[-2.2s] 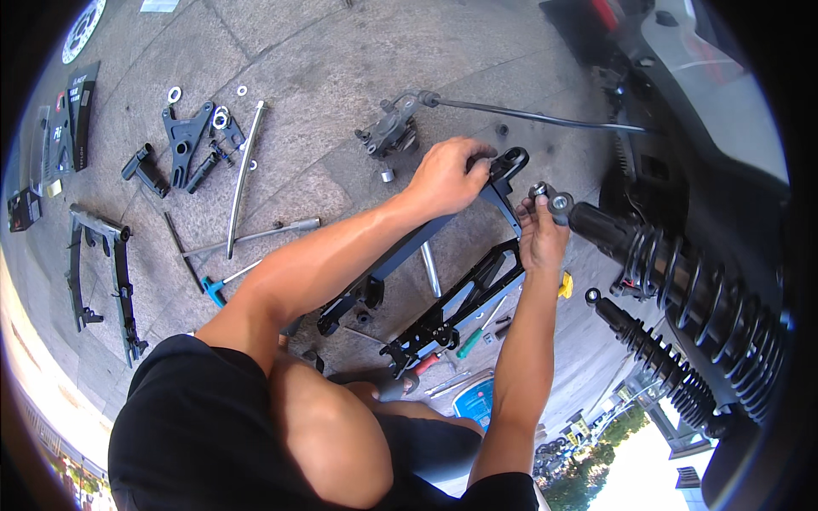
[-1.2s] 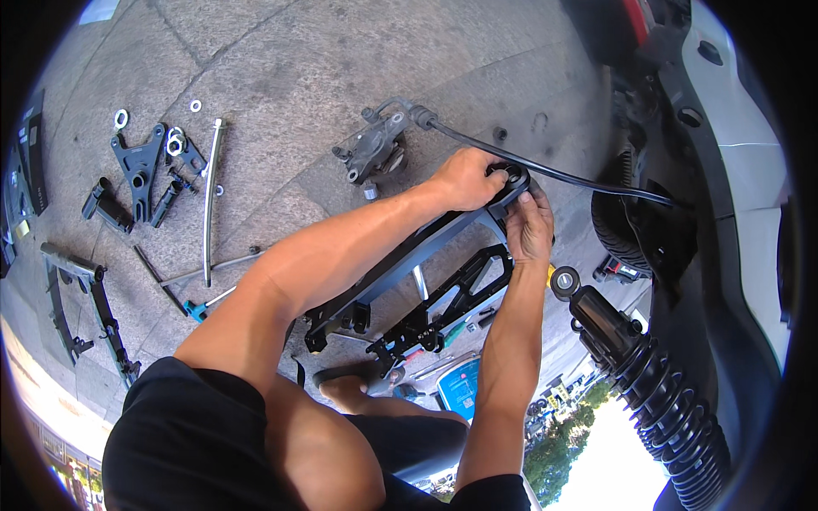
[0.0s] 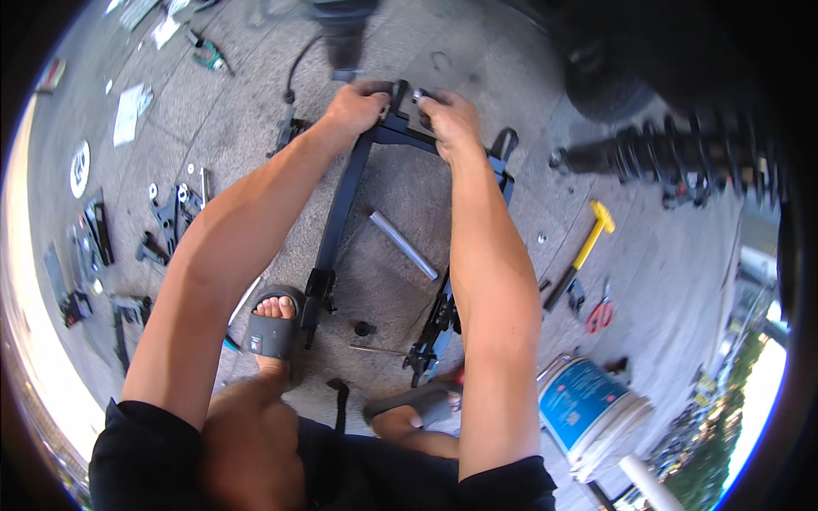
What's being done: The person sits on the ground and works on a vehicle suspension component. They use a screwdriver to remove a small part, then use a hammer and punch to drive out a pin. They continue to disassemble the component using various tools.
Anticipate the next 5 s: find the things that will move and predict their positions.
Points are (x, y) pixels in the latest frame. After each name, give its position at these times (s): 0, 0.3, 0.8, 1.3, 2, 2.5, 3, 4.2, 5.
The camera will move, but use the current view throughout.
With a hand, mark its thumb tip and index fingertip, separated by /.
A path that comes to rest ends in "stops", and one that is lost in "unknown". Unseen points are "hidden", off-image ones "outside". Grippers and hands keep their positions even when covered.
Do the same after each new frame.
black U-shaped swingarm frame: (409, 138) (413, 140) (414, 142) (419, 143) (415, 146) (416, 146) (418, 143) (438, 149) (436, 147)
small black bushing with silver bearing ring: (419, 97) (404, 91) (393, 82) (389, 87) (388, 92) (389, 92) (386, 95) hidden hidden
left hand: (386, 96)/(393, 92) (376, 97)/(384, 90) (384, 77)/(388, 81) (386, 92)/(386, 86) (386, 93)/(387, 95) (387, 93)/(396, 95) (386, 99)/(392, 96) (387, 100)/(380, 96) (402, 108)/(388, 98)
right hand: (419, 101)/(423, 96) (404, 99)/(406, 93) (395, 92)/(404, 79) (414, 99)/(421, 95) (406, 107)/(409, 101) (406, 108)/(410, 103) (408, 108)/(414, 101) (415, 100)/(417, 89) (512, 147)/(507, 148)

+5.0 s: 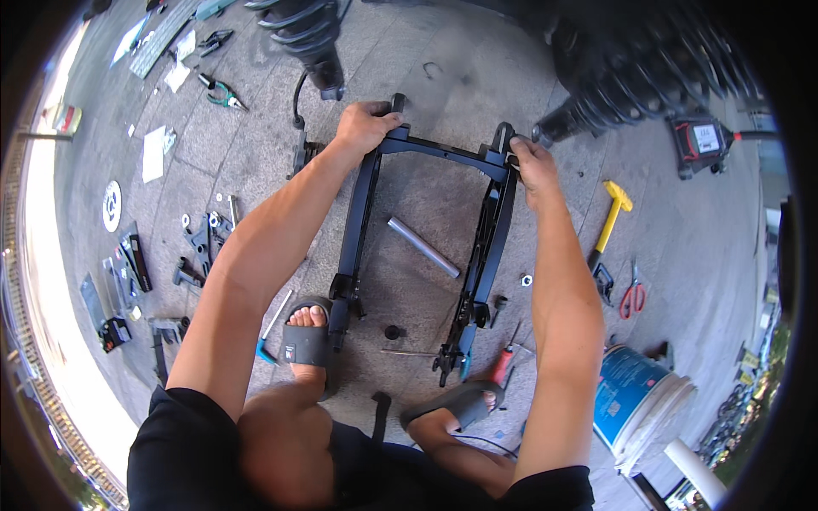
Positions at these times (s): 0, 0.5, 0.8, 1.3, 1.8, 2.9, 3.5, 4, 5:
black U-shaped swingarm frame: (441, 151) (467, 157) (440, 152) (448, 152) (440, 144) (437, 153) (436, 152) (438, 153) (425, 152)
red-handled flat screwdriver: (505, 359) (505, 359) (505, 359) (505, 359) (506, 353) (511, 197) (497, 192) (507, 182) (547, 233)
left hand: (402, 119)/(390, 113) (472, 135)/(471, 120) (506, 134)/(500, 119) (503, 123)/(494, 122) (499, 113)/(501, 122) (507, 124)/(503, 130) (508, 125)/(503, 130) (507, 117)/(504, 130) (511, 136)/(505, 130)
right hand: (512, 139)/(510, 142) (518, 142)/(516, 133) (505, 141)/(518, 137) (545, 267)/(547, 262) (492, 367)/(509, 361) (500, 214)/(499, 201) (475, 215)/(487, 204) (489, 206)/(492, 194) (531, 255)/(553, 238)

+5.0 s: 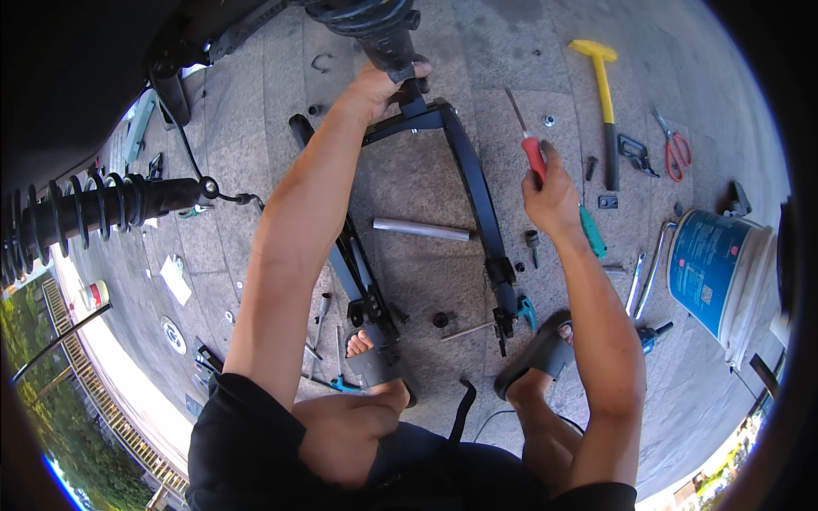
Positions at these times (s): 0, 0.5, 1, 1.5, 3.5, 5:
black U-shaped swingarm frame: (381, 132) (379, 130) (380, 136) (470, 188) stops
small black bushing with silver bearing ring: hidden hidden (419, 79) (437, 86) (565, 213) (246, 301)
red-handled flat screwdriver: (530, 144) hidden hidden hidden (752, 188) (548, 410)
left hand: (429, 68)/(425, 65) (425, 60)/(421, 64) (392, 63)/(389, 68) (436, 93)/(428, 81) (494, 52)/(625, 183) (111, 237)/(283, 241)
right hand: (533, 174)/(547, 141) (454, 98)/(459, 78) (430, 87)/(423, 71) (451, 106)/(438, 77) (730, 254)/(750, 182) (568, 433)/(593, 409)

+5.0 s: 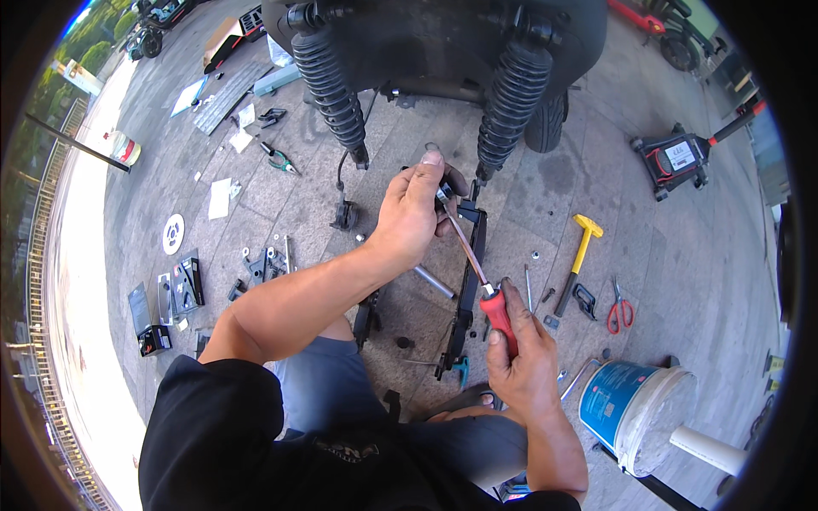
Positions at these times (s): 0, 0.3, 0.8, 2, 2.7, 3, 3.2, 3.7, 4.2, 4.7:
small black bushing with silver bearing ring: (444, 193) (444, 200) (453, 215) (457, 210) (488, 234) (457, 235) (452, 233) (467, 252) stops
red-handled flat screwdriver: (492, 299) (486, 302) (534, 299) (541, 342) (541, 342) hidden hidden hidden hidden hidden
thin flat metal blade tool: hidden hidden hidden (525, 374) (528, 322) (480, 275) (468, 277) (471, 273) (478, 291) (485, 295)
left hand: (435, 154)/(459, 190) (431, 163)/(456, 196) (439, 175)/(470, 207) (454, 189)/(472, 218) (487, 200)/(504, 233) (453, 204)/(471, 231) (445, 199)/(463, 226) (460, 215)/(475, 239) (504, 262)/(486, 240) (505, 274)/(487, 241)
right hand: (496, 336)/(512, 280) (491, 339)/(506, 283) (524, 330)/(549, 289) (524, 369)/(533, 364) (549, 358)/(561, 330) (509, 325)/(510, 283) (498, 325)/(495, 286) (501, 329)/(495, 285) (505, 345)/(503, 298) (508, 342)/(505, 300)

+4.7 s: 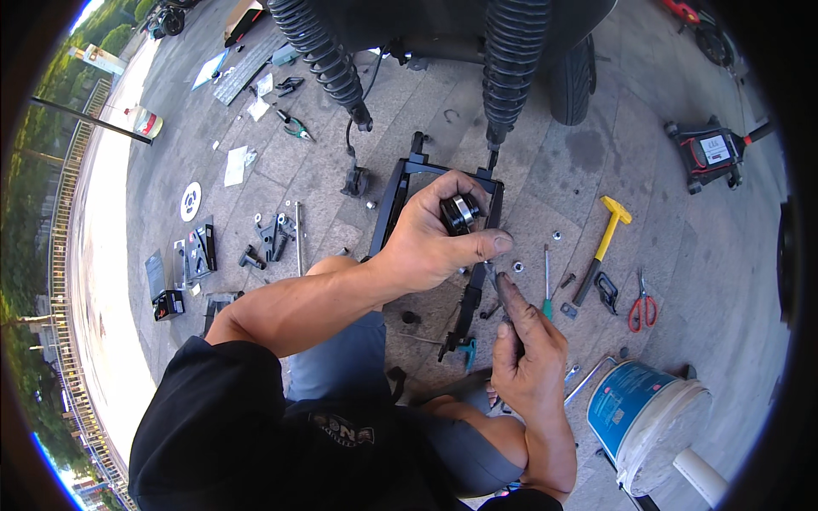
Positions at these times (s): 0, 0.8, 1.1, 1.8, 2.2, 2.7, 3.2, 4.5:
small black bushing with silver bearing ring: (461, 212) (469, 221) (460, 205) (464, 208) (467, 209) (466, 210) (476, 219) (476, 222)
thin flat metal blade tool: (491, 272) (482, 265) (480, 261) (478, 254) (474, 248) (474, 245) (485, 253) (490, 251)
left hand: (505, 246)/(485, 206) (458, 177)/(479, 212) (447, 167)/(473, 199) (449, 166)/(479, 199) (452, 172)/(478, 197) (449, 175)/(475, 198) (466, 193)/(486, 209) (467, 190)/(487, 213)
right hand: (505, 329)/(504, 278) (498, 320)/(496, 279) (497, 314)/(497, 271) (486, 282)/(488, 237) (481, 269)/(477, 235) (481, 267)/(477, 235) (489, 274)/(486, 243) (494, 273)/(493, 241)

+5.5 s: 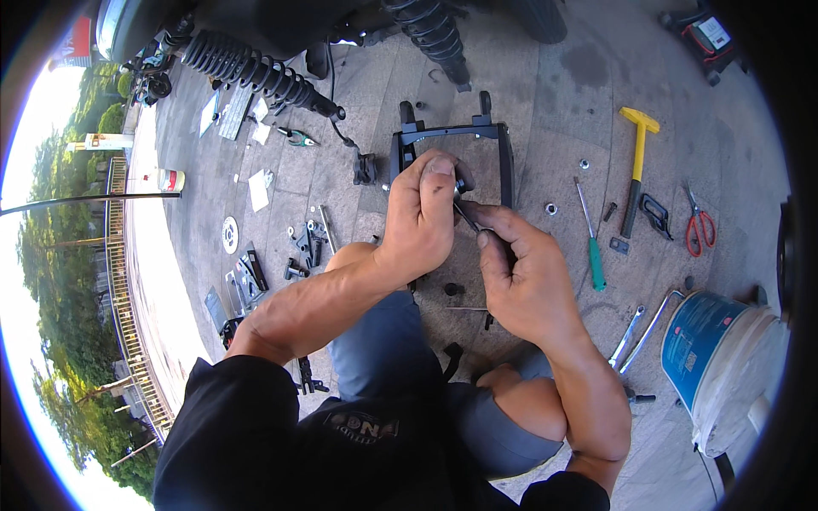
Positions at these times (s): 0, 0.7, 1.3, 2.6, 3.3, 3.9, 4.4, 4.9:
thin flat metal blade tool: (469, 220) (474, 226) (478, 215) (469, 230) (475, 220) (475, 223) (479, 217) (484, 211)
left hand: (440, 159)/(465, 182) (457, 170)/(471, 187) (432, 145)/(464, 170) (465, 192)/(463, 193) (471, 189)/(466, 185) (472, 198)/(467, 187) (474, 194)/(469, 187) (455, 158)/(477, 166)
right hand: (485, 240)/(469, 211) (489, 241)/(475, 222) (495, 237)/(484, 218) (478, 240)/(462, 233) (481, 235)/(477, 231) (477, 235)/(467, 222) (483, 235)/(480, 231) (489, 227)/(481, 208)

